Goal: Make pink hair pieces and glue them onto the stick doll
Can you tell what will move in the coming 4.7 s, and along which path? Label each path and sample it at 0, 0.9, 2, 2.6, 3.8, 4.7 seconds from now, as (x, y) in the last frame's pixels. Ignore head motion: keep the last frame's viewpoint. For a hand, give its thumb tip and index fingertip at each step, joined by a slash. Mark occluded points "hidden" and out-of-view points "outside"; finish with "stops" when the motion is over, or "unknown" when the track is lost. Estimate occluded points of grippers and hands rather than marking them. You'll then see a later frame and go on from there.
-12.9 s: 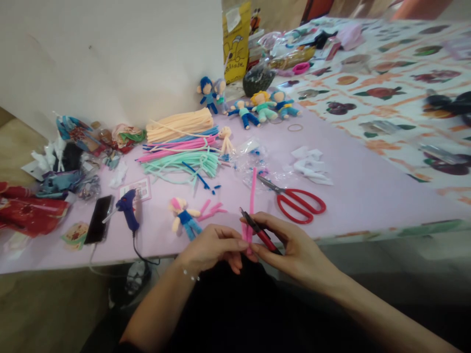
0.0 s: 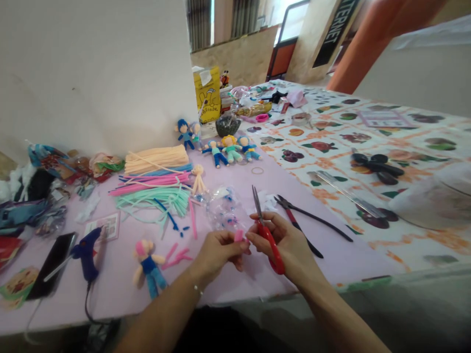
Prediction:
red-handled scissors: (266, 233) (269, 233) (267, 232) (258, 238) (253, 243) (253, 242)
short pink pipe cleaner pieces: (239, 236) (233, 241) (233, 245) (213, 231) stops
left hand: (253, 240)/(246, 247) (255, 248)/(250, 252) (260, 252)/(248, 255) (236, 225)/(226, 230) stops
right hand: (240, 236)/(251, 219) (246, 240)/(248, 225) (244, 240)/(250, 227) (243, 243)/(250, 234) (246, 244)/(236, 228) (241, 247)/(236, 227)

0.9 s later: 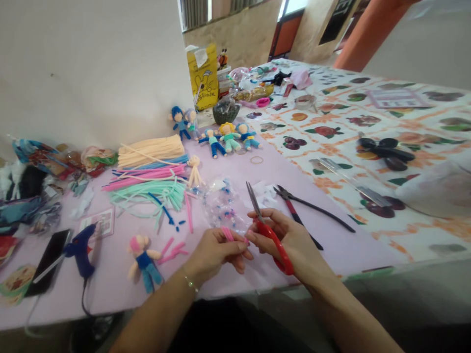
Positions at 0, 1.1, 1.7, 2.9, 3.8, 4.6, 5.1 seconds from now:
red-handled scissors: (266, 230) (264, 230) (254, 236) (249, 241) (248, 240) (251, 240) (253, 239)
short pink pipe cleaner pieces: (229, 235) (228, 240) (207, 226) stops
left hand: (251, 243)/(246, 246) (257, 248)/(245, 249) (232, 219)/(221, 224) (231, 220)/(222, 225) (232, 222)/(220, 226) (234, 222)/(223, 226) (230, 220)/(222, 225)
right hand: (242, 235)/(245, 217) (240, 235)/(247, 219) (238, 238)/(247, 227) (242, 238)/(232, 222) (236, 241)/(232, 220) (241, 239)/(235, 227) (240, 244)/(235, 222)

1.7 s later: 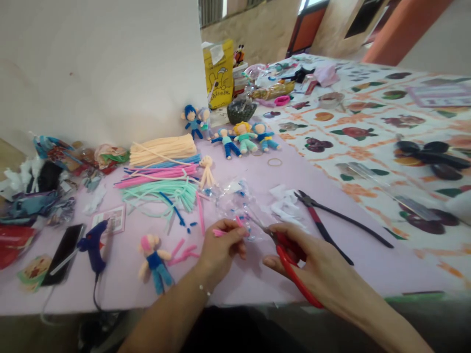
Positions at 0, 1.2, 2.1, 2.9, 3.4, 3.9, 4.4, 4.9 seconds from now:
red-handled scissors: (280, 248) (272, 254) stops
right hand: (258, 247)/(266, 235) (261, 248)/(249, 229) (255, 251)/(249, 227) (260, 249)/(252, 234) (260, 254)/(253, 229) (257, 257)/(248, 229) (262, 248)/(250, 234) (262, 246)/(252, 231)

